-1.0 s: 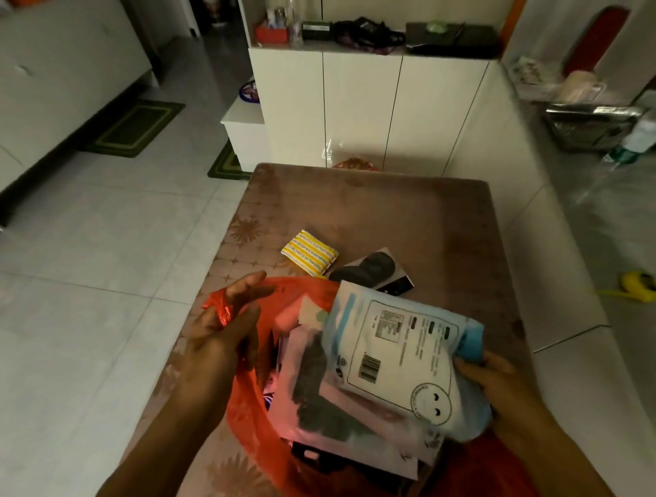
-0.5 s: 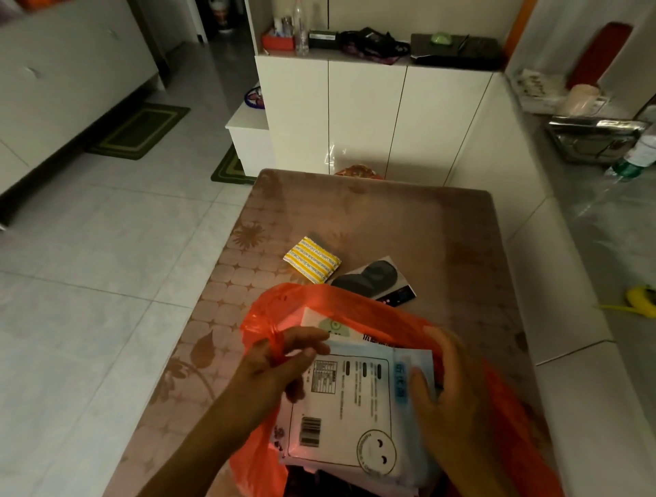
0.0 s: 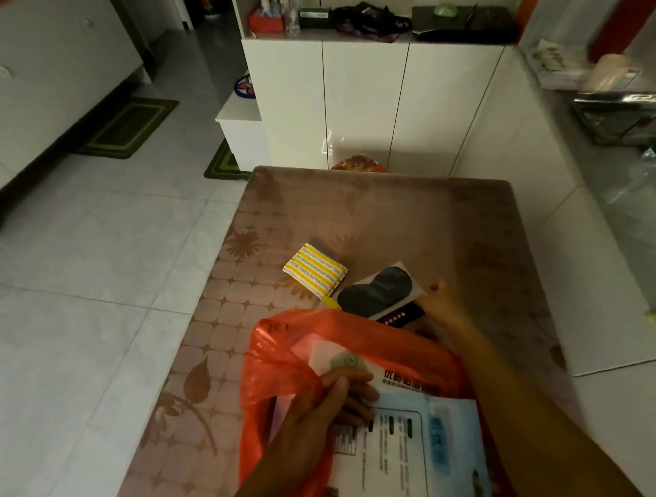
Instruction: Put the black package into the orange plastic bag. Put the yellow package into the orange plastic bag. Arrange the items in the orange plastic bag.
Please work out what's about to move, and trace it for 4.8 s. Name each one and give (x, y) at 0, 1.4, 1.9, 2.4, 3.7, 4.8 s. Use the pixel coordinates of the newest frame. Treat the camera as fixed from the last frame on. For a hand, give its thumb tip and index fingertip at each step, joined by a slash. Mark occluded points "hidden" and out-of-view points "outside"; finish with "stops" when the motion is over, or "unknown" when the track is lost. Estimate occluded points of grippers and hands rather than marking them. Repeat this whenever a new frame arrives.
orange plastic bag: (359, 410) (385, 455) (341, 440) (293, 424) (295, 387) (293, 383)
black eye mask package: (380, 295) (379, 440) stops
yellow striped package: (315, 271) (315, 271) (315, 271) (315, 271) (315, 271) (325, 279)
pink tube with yellow cap: (330, 304) (330, 304) (334, 285) (337, 268) (275, 383) (275, 383)
left hand: (346, 372)/(368, 379) (231, 365)/(273, 361) unknown
right hand: (410, 297)/(425, 290) (375, 364)/(371, 347) unknown

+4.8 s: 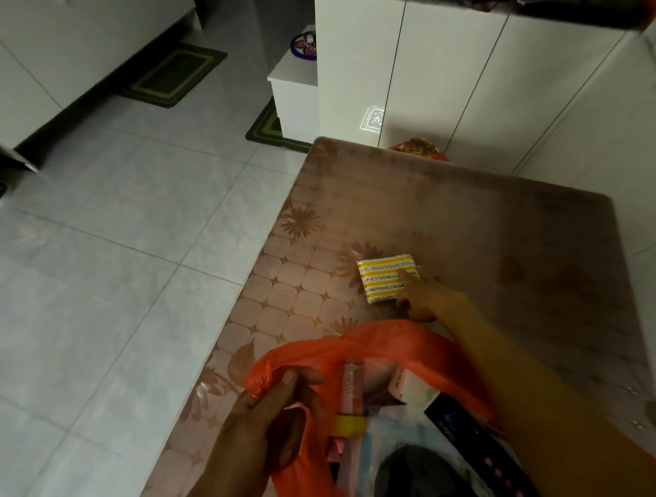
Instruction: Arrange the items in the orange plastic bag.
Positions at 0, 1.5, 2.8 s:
orange plastic bag: (400, 425) outside outside
yellow striped package: (388, 278) outside outside
left hand: (294, 375)/(325, 386) outside outside
right hand: (409, 313)/(397, 284) outside outside

